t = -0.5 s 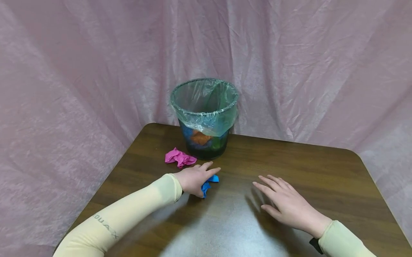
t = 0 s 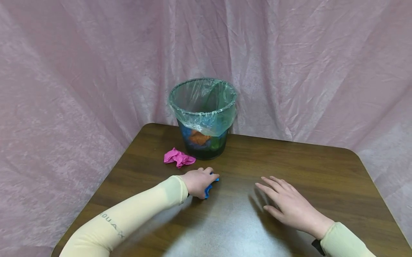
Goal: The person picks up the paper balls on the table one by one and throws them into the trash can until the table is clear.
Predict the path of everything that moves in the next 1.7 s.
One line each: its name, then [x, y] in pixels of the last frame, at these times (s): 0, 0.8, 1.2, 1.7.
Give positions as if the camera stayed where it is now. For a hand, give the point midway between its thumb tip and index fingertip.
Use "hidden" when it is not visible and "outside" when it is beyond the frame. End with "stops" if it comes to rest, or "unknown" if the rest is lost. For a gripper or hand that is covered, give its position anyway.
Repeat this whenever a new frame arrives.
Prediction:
blue crumpled paper ball: [209, 187] [218, 189] [227, 173] [230, 153]
left hand: [211, 186] [218, 189] [224, 174] [230, 153]
right hand: [258, 195] [259, 194] [262, 188] [261, 174]

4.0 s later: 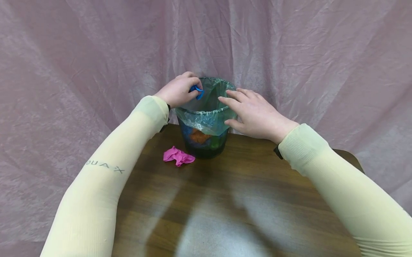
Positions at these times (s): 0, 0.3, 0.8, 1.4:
blue crumpled paper ball: [196, 91] [196, 99] [186, 109] [186, 109]
left hand: [198, 93] [201, 89] [201, 83] [200, 94]
right hand: [221, 111] [221, 112] [223, 116] [225, 122]

